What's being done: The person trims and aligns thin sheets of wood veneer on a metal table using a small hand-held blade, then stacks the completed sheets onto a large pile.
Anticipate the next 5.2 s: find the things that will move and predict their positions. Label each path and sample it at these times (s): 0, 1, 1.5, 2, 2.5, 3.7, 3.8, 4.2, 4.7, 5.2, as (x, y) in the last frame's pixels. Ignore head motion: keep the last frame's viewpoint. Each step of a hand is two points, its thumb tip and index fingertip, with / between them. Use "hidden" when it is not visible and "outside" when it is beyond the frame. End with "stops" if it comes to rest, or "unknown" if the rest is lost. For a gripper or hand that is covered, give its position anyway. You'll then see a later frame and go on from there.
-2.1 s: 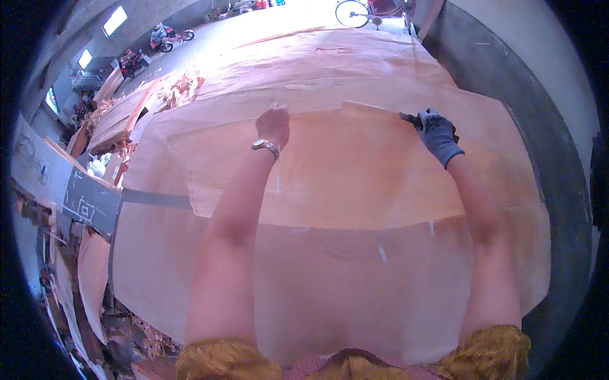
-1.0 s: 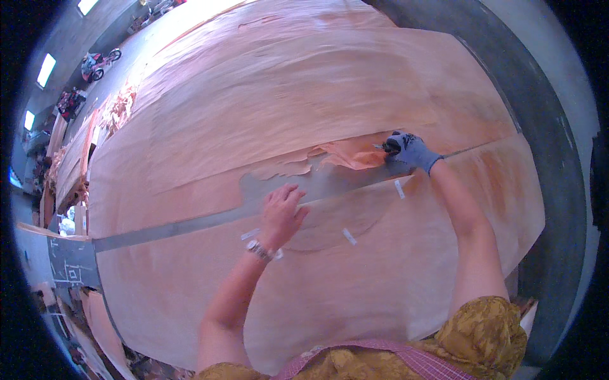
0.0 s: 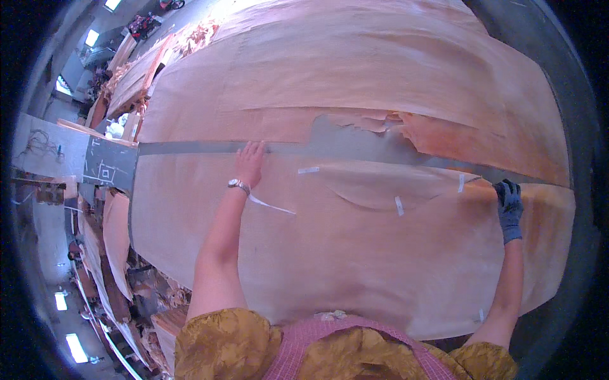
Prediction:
small black-handled blade: (499, 189) (474, 316) outside outside (217, 379) (168, 312) (159, 296) (146, 281) (139, 241) (126, 215)
large taped veneer sheet: (352, 237) (362, 268) (343, 256) (391, 260) (266, 234) (266, 234) (266, 234) (266, 234) (261, 240) (261, 248)
long thin bamboo stick: hidden hidden hidden hidden outside (179, 333) (175, 323) (147, 291) (143, 201) (140, 171)
left hand: (254, 165)/(262, 145) (239, 274)/(237, 273) (302, 281)/(305, 264) (290, 315)/(293, 306) (246, 349)/(258, 351) (164, 317)/(167, 318) (163, 308)/(167, 309) (137, 271)/(142, 273) (129, 232)/(130, 238) (142, 230)/(143, 231)
right hand: (501, 191)/(501, 184) (474, 322)/(482, 315) outside outside (213, 379)/outside (168, 311)/(169, 308) (159, 296)/(161, 293) (147, 288)/(149, 284) (136, 236)/(139, 236) (124, 210)/(129, 213)

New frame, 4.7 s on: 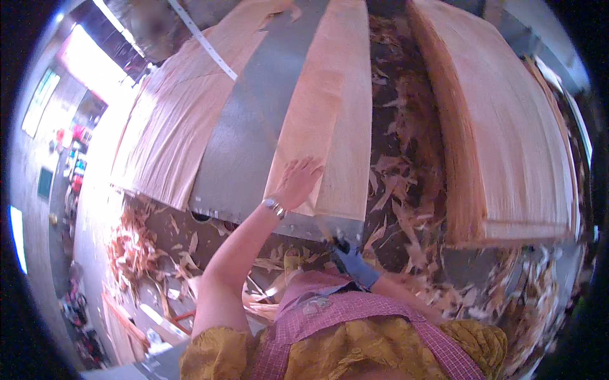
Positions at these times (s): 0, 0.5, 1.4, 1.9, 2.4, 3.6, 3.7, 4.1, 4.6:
small black-handled blade: (341, 245) (290, 288) (240, 274) (259, 266) (272, 302) (348, 345) (343, 322) (356, 216) (411, 211)
large taped veneer sheet: (328, 104) (339, 120) (336, 120) (338, 118) (336, 121) (327, 91) (327, 91) (333, 106) (353, 110)
long thin bamboo stick: (266, 138) (225, 154) (255, 204) (272, 212) (289, 217) (360, 226) (351, 225) hidden hidden
left hand: (312, 179)/(322, 168) (315, 204)/(318, 205) (222, 173)/(226, 172) (229, 181)/(233, 180) (238, 187)/(239, 185) (234, 160)/(237, 156) (230, 163)/(234, 159) (244, 178)/(245, 175) (305, 182)/(304, 181)
right hand: (331, 247)/(332, 246) (280, 290)/(287, 278) (237, 272)/(244, 272) (258, 265)/(265, 266) (269, 302)/(279, 301) (346, 343)/(352, 342) (337, 324)/(351, 316) (348, 211)/(352, 208) (405, 208)/(404, 207)

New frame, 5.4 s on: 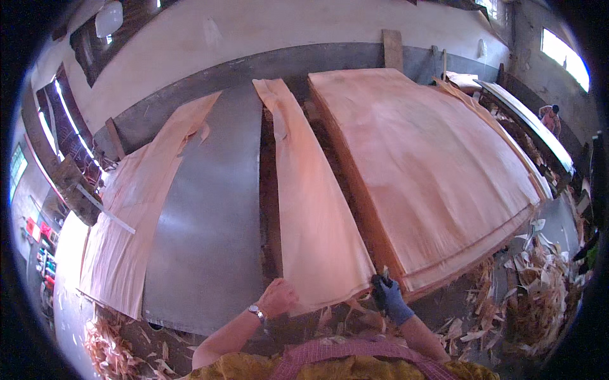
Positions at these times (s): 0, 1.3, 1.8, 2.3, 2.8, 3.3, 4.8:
small black-handled blade: (383, 282) (514, 210) (512, 221) (514, 217) (509, 211) (509, 211) (520, 234)
large taped veneer sheet: (314, 199) (431, 158) (435, 158) (440, 161) (435, 163) (434, 188) (435, 177)
long thin bamboo stick: (385, 272) hidden hidden hidden hidden hidden (513, 225)
left hand: (293, 303)/(295, 299) (398, 250)/(401, 251) (416, 258)/(419, 262) (414, 268)/(415, 269) (404, 268)/(407, 270) (405, 269)/(404, 270) (439, 256)/(432, 252)
right hand: (376, 278)/(375, 284) (512, 206)/(511, 211) (508, 218)/(510, 223) (511, 215)/(512, 220) (506, 208)/(507, 213) (506, 210)/(505, 211) (516, 231)/(515, 233)

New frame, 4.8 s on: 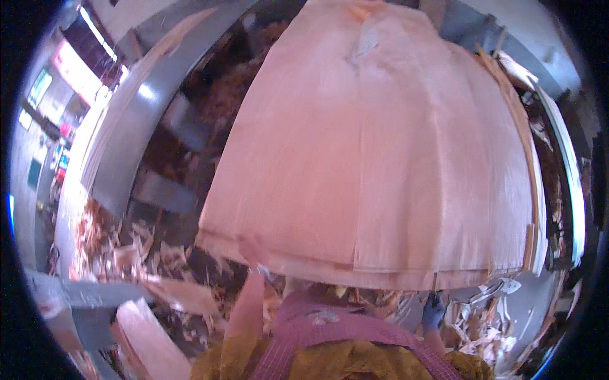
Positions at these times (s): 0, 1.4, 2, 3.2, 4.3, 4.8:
small black-handled blade: (435, 300) (430, 274) (441, 279) (482, 291) (490, 222) (492, 204)
large taped veneer sheet: (333, 142) (370, 134) (391, 140) (389, 146) (380, 141) (348, 102)
long thin bamboo stick: (437, 280) (440, 256) (458, 258) (495, 187) (486, 147) (486, 132)
left hand: (271, 242)/(263, 232) (309, 248)/(299, 230) (311, 250)/(302, 232) (304, 247)/(293, 228) stops
right hand: (431, 293)/(431, 294) (428, 271)/(424, 277) (439, 275)/(436, 278) (481, 289)/(481, 292) (488, 217)/(487, 227) (489, 198)/(487, 210)

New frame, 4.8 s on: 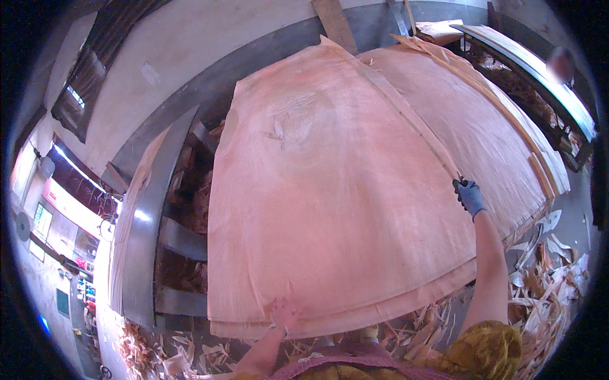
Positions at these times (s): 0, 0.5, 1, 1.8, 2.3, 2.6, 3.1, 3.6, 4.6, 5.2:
small black-handled blade: (461, 184) (428, 259) (396, 286) (232, 289) (270, 289) (258, 246) (159, 217) (127, 237) (118, 241) (128, 233)
large veneer sheet with torn edge: (126, 214) (126, 214) (126, 214) (126, 214) (126, 214) (126, 214) (126, 214) (126, 214) (102, 244) (104, 250)
long thin bamboo stick: (409, 123) (398, 171) (353, 185) (190, 212) (190, 212) (190, 212) hidden hidden hidden hidden
left hand: (300, 310)/(287, 297) (300, 312)/(285, 297) (298, 325)/(292, 307) outside (167, 348)/(169, 349) (152, 304)/(154, 304) (139, 273)/(141, 274) (131, 259)/(133, 260) (117, 288)/(122, 287) (115, 301)/(117, 303)
right hand: (455, 181)/(459, 194) (422, 258)/(427, 262) (389, 282)/(391, 287) (225, 274)/(229, 281) (265, 288)/(270, 282) (254, 249)/(261, 244) (158, 220)/(158, 215) (128, 241)/(127, 239) (119, 243)/(120, 241) (129, 237)/(126, 238)

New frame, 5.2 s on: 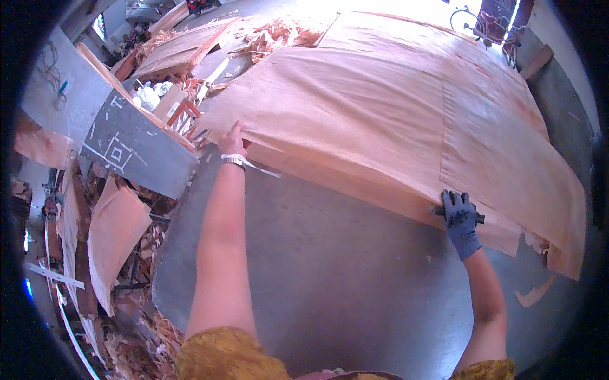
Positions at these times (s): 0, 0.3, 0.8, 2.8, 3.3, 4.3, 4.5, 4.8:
small black-handled blade: (457, 215) (458, 217) (463, 222) (487, 350) (557, 285) (530, 351) (521, 367) (518, 358)
short veneer piece: (519, 161) (519, 161) (519, 161) (560, 251) (569, 256) (549, 298) (544, 309) (543, 318)
large veneer sheet with torn edge: (395, 133) (395, 128) (396, 129) (489, 231) (534, 245) (515, 285) (506, 296) (499, 306)
left hand: (239, 120)/(239, 123) (235, 127)/(234, 129) (225, 128)/(223, 128) (313, 349)/(304, 344) (406, 372)/(389, 373) (371, 379)/(355, 376) outside/(346, 373) outside
right hand: (447, 208)/(447, 192) (448, 210)/(448, 194) (454, 218)/(453, 198) (478, 351)/(484, 343) (555, 286)/(559, 278) (529, 353)/(535, 344) (519, 368)/(526, 361) (514, 358)/(519, 350)

